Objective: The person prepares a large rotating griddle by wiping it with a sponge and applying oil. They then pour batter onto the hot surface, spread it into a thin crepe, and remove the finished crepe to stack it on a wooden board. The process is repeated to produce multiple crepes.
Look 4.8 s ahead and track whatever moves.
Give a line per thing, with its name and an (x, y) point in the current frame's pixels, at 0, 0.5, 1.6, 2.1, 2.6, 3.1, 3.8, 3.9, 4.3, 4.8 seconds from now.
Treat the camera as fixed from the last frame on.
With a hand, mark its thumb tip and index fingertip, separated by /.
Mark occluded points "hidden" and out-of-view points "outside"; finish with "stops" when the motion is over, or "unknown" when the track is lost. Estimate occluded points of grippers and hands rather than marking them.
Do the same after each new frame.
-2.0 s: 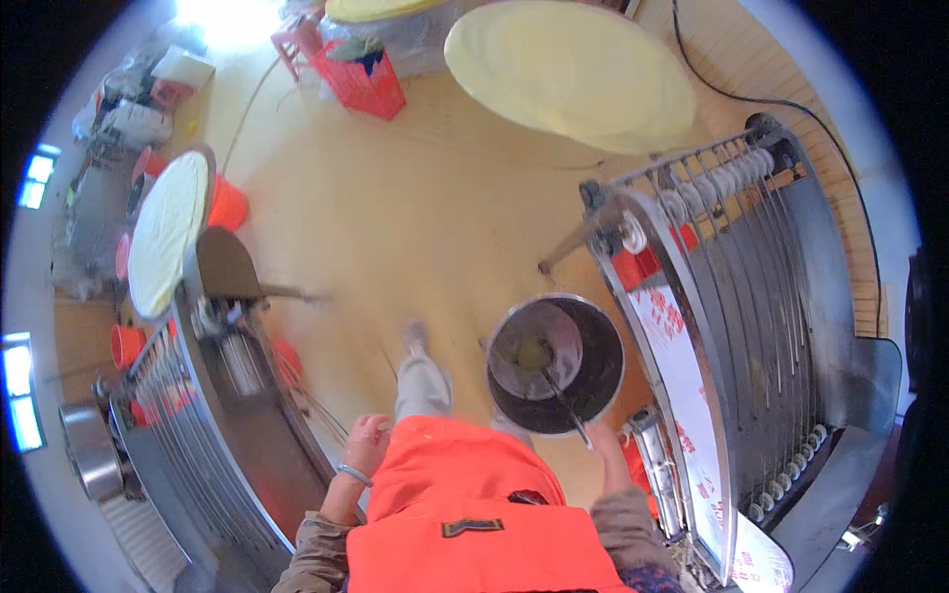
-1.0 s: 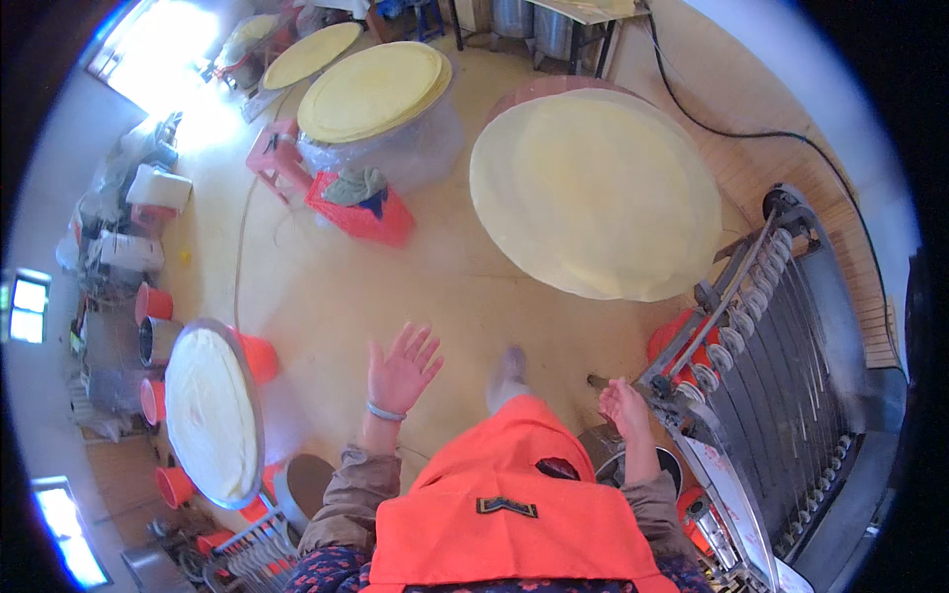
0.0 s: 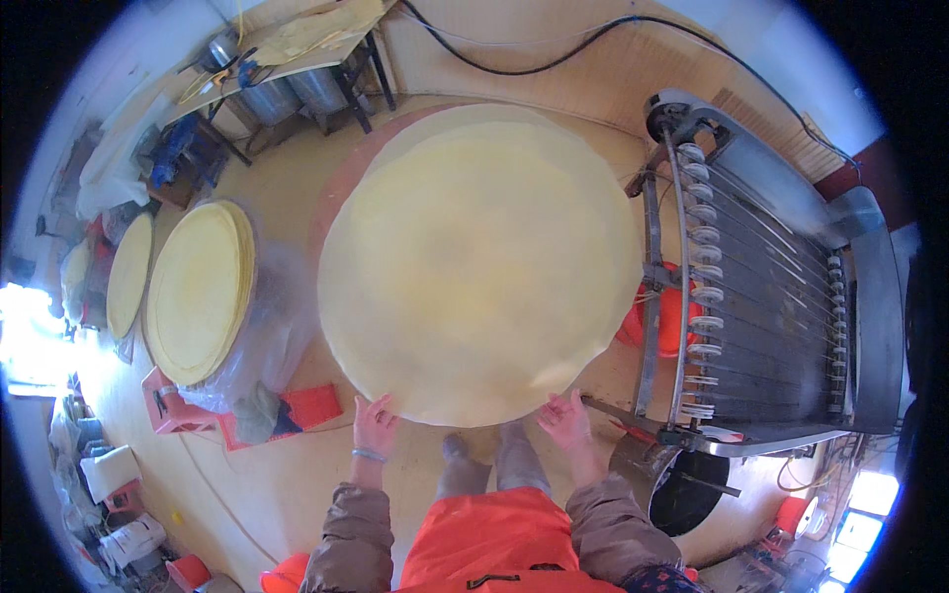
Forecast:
large round yellow crepe: (477, 273) (486, 272) (501, 256) (508, 253) (500, 259) (498, 257) (486, 251) (483, 248) (476, 219) (472, 221)
left hand: (357, 398)/(382, 400) (357, 406)/(382, 403) (416, 368)/(436, 366) (429, 371)/(447, 371) (452, 377)/(459, 374) (437, 361)/(448, 368) (422, 373)/(426, 367) (415, 361)/(418, 361) (393, 285)/(400, 281) (384, 284)/(392, 282)
right hand: (576, 391)/(551, 396) (578, 389)/(561, 387) (618, 341)/(601, 346) (635, 327)/(618, 328) (622, 337)/(612, 341) (612, 343)/(603, 348) (595, 353)/(590, 350) (591, 352)/(585, 349) (569, 318)/(566, 314) (554, 331)/(553, 329)

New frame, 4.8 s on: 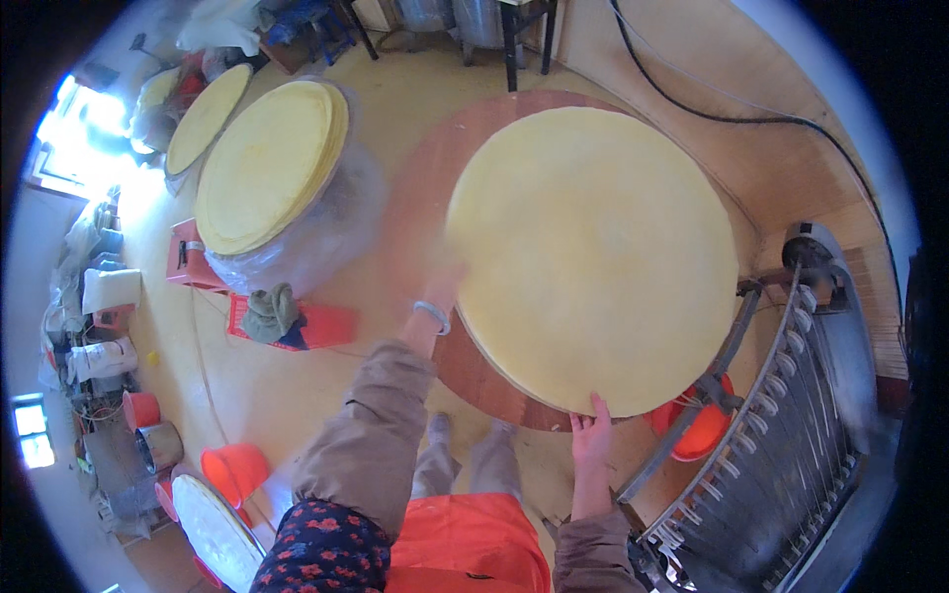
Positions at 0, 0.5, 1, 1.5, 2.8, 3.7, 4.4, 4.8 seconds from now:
large round yellow crepe: (592, 259) (585, 257) (584, 258) (568, 258) (391, 283) stops
stack of round yellow crepes: (216, 534) (216, 534) (216, 534) (216, 534) (216, 534) (184, 559) (152, 553) (169, 541)
left hand: (463, 264)/(471, 264) (471, 275)/(473, 282) (507, 318)/(512, 323) (497, 304)/(503, 302) (287, 544)/(292, 543) (272, 577)/(273, 572) (250, 592)/(248, 588) (287, 592)/(288, 586)
right hand: (601, 400)/(599, 394) (607, 412)/(595, 408) (599, 413)/(584, 410) (654, 426)/(645, 406) (300, 408)/(306, 421) (209, 491)/(221, 498) (199, 513)/(207, 516) (221, 520)/(231, 522)

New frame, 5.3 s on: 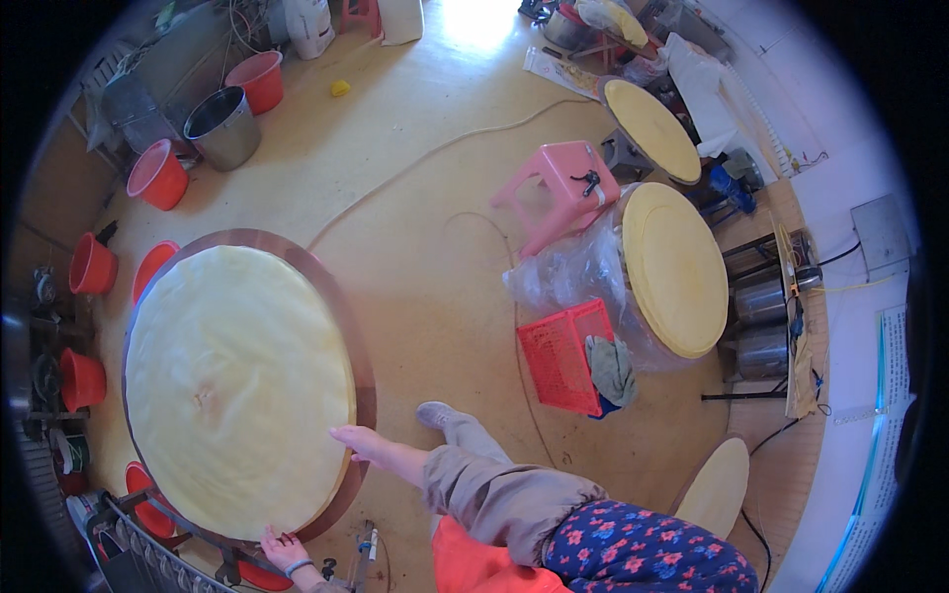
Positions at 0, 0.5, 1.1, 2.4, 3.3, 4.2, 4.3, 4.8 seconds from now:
stack of round yellow crepes: (237, 390) (237, 391) (234, 397) (201, 426) (184, 440) (224, 501) (592, 450) (830, 346)
left hand: (261, 539)/(261, 531) (261, 534)/(262, 529) (265, 539)/(271, 536) (228, 549)/(228, 530) (212, 543)/(192, 544) unknown
right hand: (328, 429)/(328, 433) (343, 416)/(344, 419) (351, 406)/(349, 414) (308, 462)/(286, 460) (237, 431)/(216, 440) unknown

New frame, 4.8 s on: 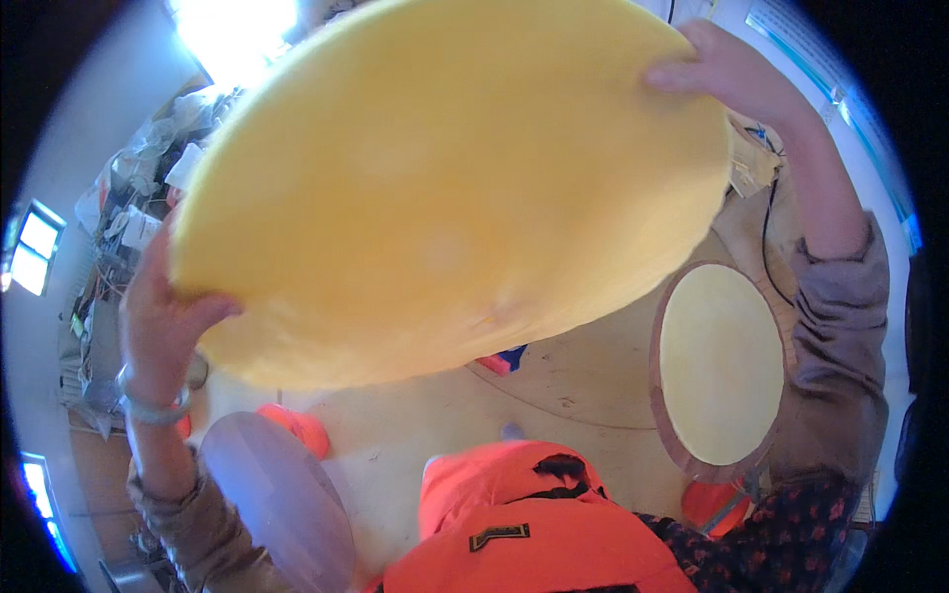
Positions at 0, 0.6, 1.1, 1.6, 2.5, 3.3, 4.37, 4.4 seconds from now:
stack of round yellow crepes: (452, 185) (636, 165) (596, 145) (501, 166) (511, 186) (511, 186) hidden hidden
left hand: (221, 298)/(194, 208) (542, 151)/(533, 89) (542, 151)/(521, 135) (462, 191)/(452, 192) (413, 218)/(406, 224) (512, 315)/(512, 316) (683, 522)/(673, 526) (688, 534)/(676, 538)
right hand: (641, 60)/(650, 49) (741, 102)/(736, 105) (629, 70)/(629, 71) (483, 96)/(473, 90) (612, 234)/(614, 229) (639, 447)/(634, 455) outside outside

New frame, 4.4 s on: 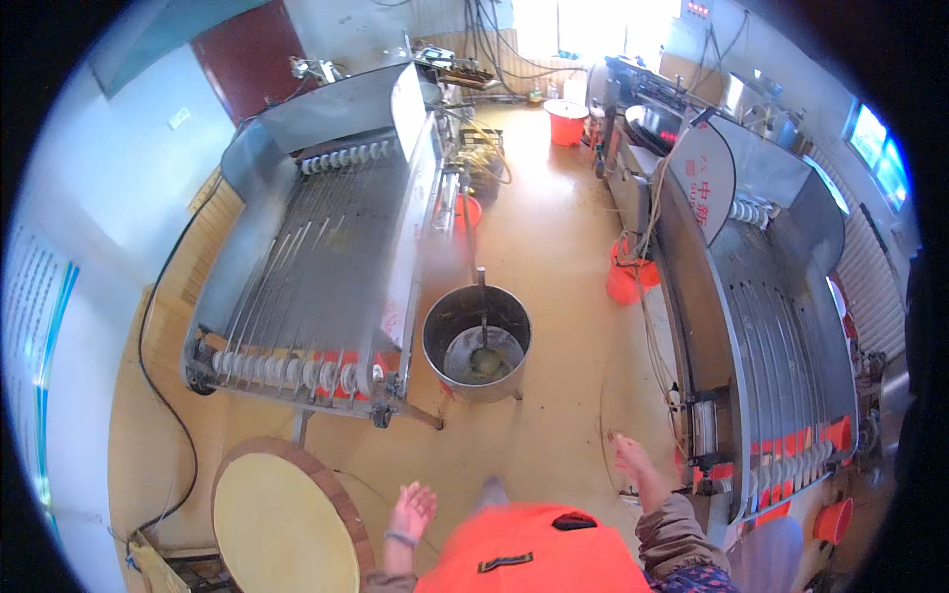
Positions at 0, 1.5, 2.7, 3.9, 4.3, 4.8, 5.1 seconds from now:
left hand: (401, 489)/(417, 486) (530, 165)/(536, 170) (511, 70)/(514, 78) (448, 54)/(440, 58) (428, 45)/(420, 46) (419, 55)/(414, 54) (415, 59)/(410, 60)
right hand: (616, 438)/(614, 446) (601, 151)/(596, 160) (547, 68)/(544, 73) (487, 49)/(487, 55) (466, 49)/(466, 55) (435, 48)/(435, 53) (432, 49)/(430, 53)

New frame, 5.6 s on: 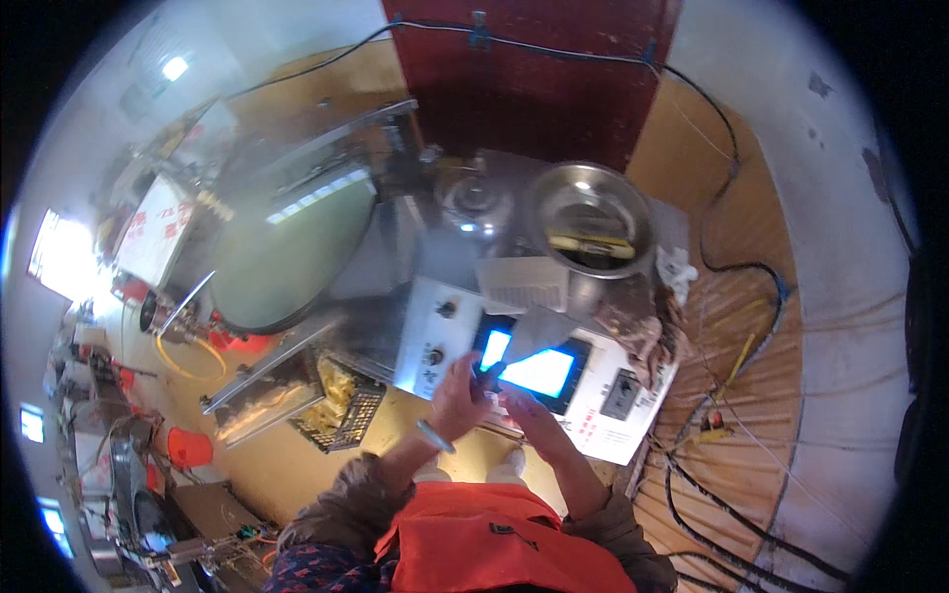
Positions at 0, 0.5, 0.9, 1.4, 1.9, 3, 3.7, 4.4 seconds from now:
metal scraper: (525, 341) (387, 312) (337, 220) (372, 186) (375, 195) (285, 251) (277, 267) (317, 219)
left hand: (483, 389)/(477, 353) (324, 428)/(316, 388) (300, 493)/(298, 484) (311, 505)/(309, 502) (310, 497)/(308, 496) (193, 371)/(191, 364) (279, 281)/(278, 294) (319, 253)/(320, 248)
right hand: (509, 401)/(498, 390) (381, 360)/(389, 358) (348, 242)/(342, 219) (372, 206)/(373, 194) (372, 212)/(374, 200) (296, 270)/(299, 257) (275, 303)/(281, 276) (342, 351)/(354, 341)

